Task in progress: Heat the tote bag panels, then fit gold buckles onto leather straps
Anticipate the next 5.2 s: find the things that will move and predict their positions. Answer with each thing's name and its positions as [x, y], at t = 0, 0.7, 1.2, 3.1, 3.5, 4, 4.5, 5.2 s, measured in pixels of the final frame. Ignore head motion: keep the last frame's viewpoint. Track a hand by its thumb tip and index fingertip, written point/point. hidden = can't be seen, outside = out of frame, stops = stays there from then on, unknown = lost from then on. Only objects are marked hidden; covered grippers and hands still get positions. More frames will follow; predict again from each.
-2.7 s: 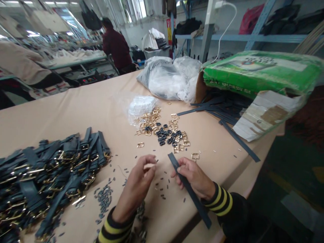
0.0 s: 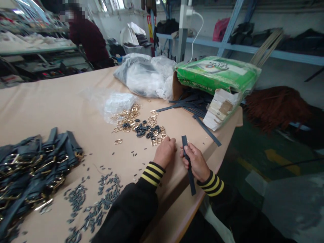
dark leather strap: [189, 165] [161, 164] [158, 177] [148, 181] [150, 182] [151, 182] [155, 196] [153, 175]
gold buckle: hidden [154, 164] [150, 176] [152, 184] [151, 186] [150, 188] [149, 190] [140, 179]
left hand: [173, 147]/[173, 145] [154, 162]/[154, 160] [152, 173]/[153, 171] [147, 181]/[149, 183] [153, 183]/[152, 183] [153, 184]/[153, 179] [153, 194]/[152, 193] [147, 179]/[149, 182]
right hand: [185, 145]/[182, 147] [164, 166]/[158, 167] [163, 180]/[162, 185] [154, 185]/[156, 186] [155, 186]/[159, 180] [153, 185]/[159, 185] [153, 194]/[158, 190] [151, 180]/[151, 179]

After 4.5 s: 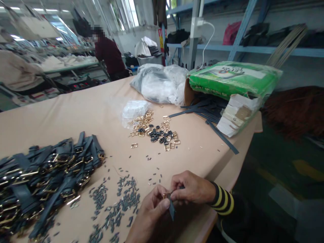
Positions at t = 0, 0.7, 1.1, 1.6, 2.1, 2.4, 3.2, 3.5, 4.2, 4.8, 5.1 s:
dark leather strap: [172, 202] [168, 181] [168, 169] [165, 170] [161, 163] [160, 162] [162, 163] [165, 163] [167, 164] [165, 165] [160, 164]
gold buckle: [166, 196] [156, 184] [148, 184] [147, 183] [146, 183] [149, 183] [150, 183] [149, 184] [149, 185] hidden hidden
dark leather keeper loop: hidden hidden [163, 174] [162, 172] [156, 171] [155, 170] [159, 170] [160, 172] [159, 173] [161, 176] [163, 177]
dark leather keeper loop: hidden hidden hidden [164, 143] [157, 178] [158, 176] [160, 176] [159, 177] [157, 178] [157, 181] [157, 183]
left hand: [170, 201]/[169, 199] [163, 184]/[164, 188] [156, 179]/[157, 187] [154, 179]/[156, 187] [154, 179]/[154, 184] [156, 180]/[154, 184] [156, 182]/[156, 187] [156, 181]/[156, 187] [156, 181]/[155, 189] [155, 184]/[159, 185] [154, 184]/[158, 182]
right hand: [170, 200]/[174, 197] [166, 186]/[166, 185] [167, 143]/[166, 145] [165, 147]/[165, 147] [158, 180]/[162, 179] [159, 176]/[157, 173] [162, 174]/[161, 171] [162, 174]/[160, 174] [160, 182]/[161, 177] [158, 186]/[158, 181] [155, 188]/[152, 186]

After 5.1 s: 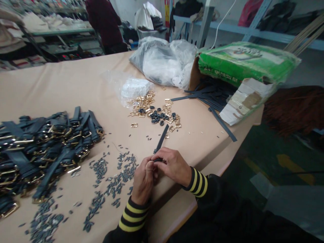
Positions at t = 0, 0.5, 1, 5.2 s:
dark leather strap: [160, 144] [168, 155] [169, 163] [8, 98]
dark leather keeper loop: [162, 155] [164, 157] [168, 163] hidden
dark leather strap: [223, 124] [223, 124] [223, 124] [212, 115]
left hand: [154, 160]/[157, 160] [160, 163]/[161, 165] [164, 166]/[164, 170] [32, 116]/[12, 119]
right hand: [154, 164]/[152, 163] [167, 158]/[169, 155] [172, 164]/[176, 169] [214, 120]/[214, 119]

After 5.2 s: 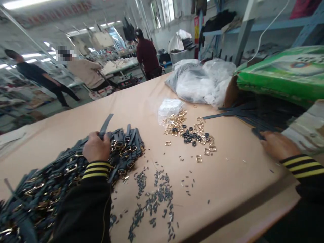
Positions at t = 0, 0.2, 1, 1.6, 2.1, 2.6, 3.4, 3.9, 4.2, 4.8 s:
dark leather strap: [104, 128] [106, 136] [118, 141] hidden hidden hidden hidden hidden hidden hidden
dark leather strap: [259, 135] [254, 143] [221, 196] [219, 200] [223, 184] [221, 178] [221, 179] [207, 187] [190, 179] [192, 185]
dark leather keeper loop: hidden hidden hidden hidden hidden hidden [176, 165] [176, 171] [183, 177] [190, 185]
bunch of gold buckles and dark loops: hidden hidden [181, 131] [181, 131] [175, 126] [190, 142] [187, 155] stops
left hand: [111, 135]/[102, 137] [112, 139]/[105, 143] [192, 170]/[193, 180] [195, 177]/[196, 177] [174, 134]/[173, 129] [191, 149]/[193, 143] [177, 166]/[177, 164] [178, 172]/[175, 166] [184, 181]/[181, 174] [191, 184]/[189, 179]

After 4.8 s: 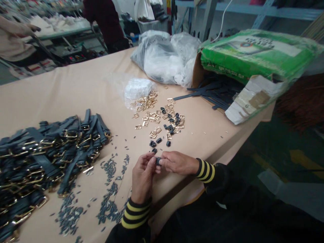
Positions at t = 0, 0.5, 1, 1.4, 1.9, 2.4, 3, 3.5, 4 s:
dark leather strap: [159, 161] [161, 158] [171, 153] [173, 151] [166, 146] [167, 148] [166, 158] [167, 158] [163, 157]
gold buckle: [138, 127] [138, 127] [138, 127] [147, 132] [156, 150] [158, 152] [154, 152] [160, 156] [165, 162]
left hand: [158, 160]/[157, 157] [157, 154]/[158, 162] [140, 128]/[140, 126] [148, 133]/[146, 138] [160, 152]/[157, 160] [158, 153]/[161, 155] [153, 153]/[152, 151] [160, 155]/[158, 156] [164, 159]/[163, 157]
right hand: [160, 161]/[161, 167] [162, 160]/[165, 162] [166, 152]/[168, 154] [168, 151]/[166, 149] [160, 154]/[160, 153] [160, 157]/[161, 156] [168, 158]/[164, 159] [169, 161]/[168, 162] [167, 160]/[165, 158]

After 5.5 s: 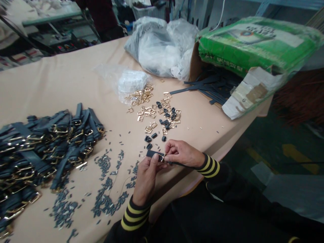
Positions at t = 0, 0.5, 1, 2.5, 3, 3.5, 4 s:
dark leather strap: [159, 157] [156, 155] [159, 154] [165, 173] [165, 166] [165, 161] [157, 163]
gold buckle: [163, 158] [159, 157] [161, 158] [160, 167] [156, 165] [152, 164] [139, 167]
left hand: [158, 156]/[164, 157] [157, 155]/[159, 158] [158, 155]/[159, 156] [164, 168]/[159, 169] [159, 161]/[156, 162] [161, 163]/[160, 164] [148, 164]/[146, 168]
right hand: [165, 160]/[166, 154] [162, 160]/[161, 158] [163, 156]/[163, 156] [165, 171]/[168, 170] [164, 176]/[167, 169] [164, 166]/[164, 167] [149, 145]/[149, 148]

